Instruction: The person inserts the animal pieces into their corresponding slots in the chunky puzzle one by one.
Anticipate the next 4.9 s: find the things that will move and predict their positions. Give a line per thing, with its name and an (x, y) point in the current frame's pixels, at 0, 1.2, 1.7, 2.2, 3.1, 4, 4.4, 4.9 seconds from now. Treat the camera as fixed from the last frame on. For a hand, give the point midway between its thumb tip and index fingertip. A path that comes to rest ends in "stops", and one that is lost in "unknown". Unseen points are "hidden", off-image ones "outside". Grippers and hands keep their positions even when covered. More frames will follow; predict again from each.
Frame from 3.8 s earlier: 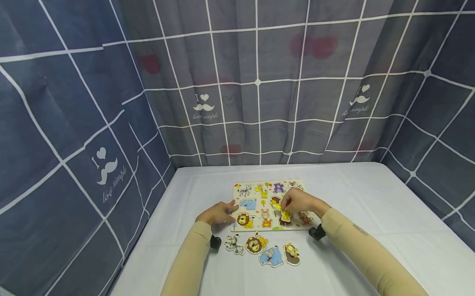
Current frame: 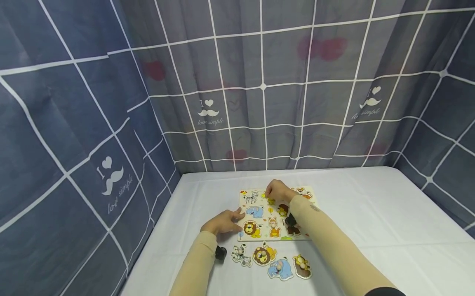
right hand: (267, 199) (277, 203) (276, 211) (282, 223) (294, 253) (300, 267) (302, 270) (303, 272)

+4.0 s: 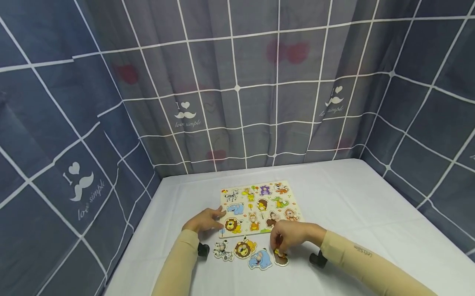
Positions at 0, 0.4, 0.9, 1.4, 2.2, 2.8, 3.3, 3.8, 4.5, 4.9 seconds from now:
brown hedgehog puzzle piece: (281, 256) (281, 256) (281, 256) (281, 256) (281, 256) (280, 253) (278, 247) (278, 241) (275, 233) (274, 227)
right hand: (277, 256) (279, 259) (280, 260) (281, 260) (281, 259) (280, 255) (279, 250) (274, 245) (271, 237) (270, 231)

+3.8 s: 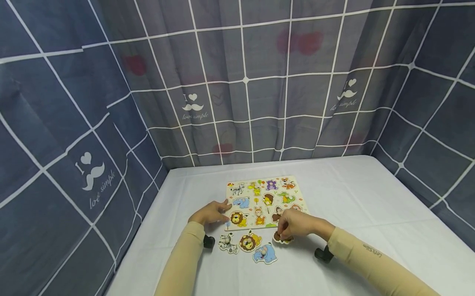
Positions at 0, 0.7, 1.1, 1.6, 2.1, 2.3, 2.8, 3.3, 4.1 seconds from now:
brown hedgehog puzzle piece: (283, 237) (280, 229) (279, 223) (277, 217) (275, 212) (274, 209) (271, 205) (271, 202) (269, 201)
right hand: (279, 241) (276, 233) (275, 226) (273, 218) (272, 212) (271, 208) (269, 205) stops

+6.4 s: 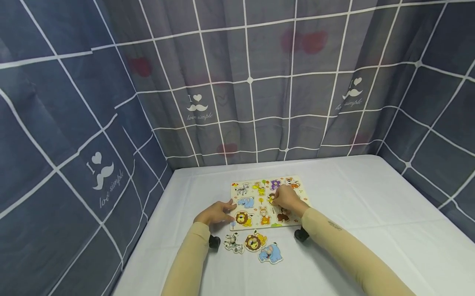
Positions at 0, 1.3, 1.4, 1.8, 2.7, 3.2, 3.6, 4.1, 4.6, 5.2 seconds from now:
lion puzzle piece: (255, 242) (255, 242) (255, 242) (255, 242) (255, 242) (254, 243) (254, 244) (255, 242) (254, 238) (253, 231)
right hand: (274, 206) (260, 224) (259, 226) (254, 234) (250, 246) (251, 247) (252, 247) (252, 245) (250, 241) (249, 233)

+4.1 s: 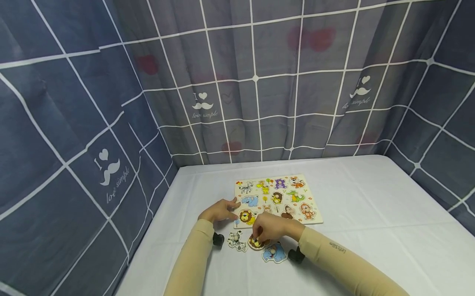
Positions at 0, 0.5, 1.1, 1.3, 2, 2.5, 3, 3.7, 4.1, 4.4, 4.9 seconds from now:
lion puzzle piece: (258, 241) (257, 236) (257, 229) (257, 228) (255, 224) (254, 221) (253, 218) (251, 217) stops
right hand: (255, 244) (253, 239) (253, 231) (252, 231) (251, 226) (250, 224) (249, 218) (248, 218) stops

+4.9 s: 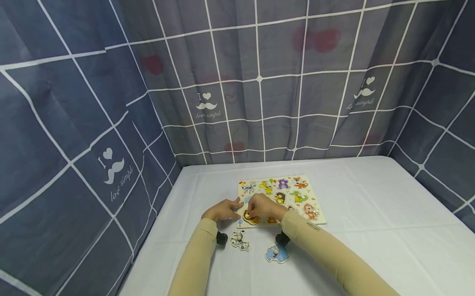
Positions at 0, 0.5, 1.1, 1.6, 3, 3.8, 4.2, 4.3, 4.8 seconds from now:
right hand: (248, 218) (246, 218) (246, 219) (247, 219) (254, 224) (252, 228) (252, 231) (253, 232) (254, 234)

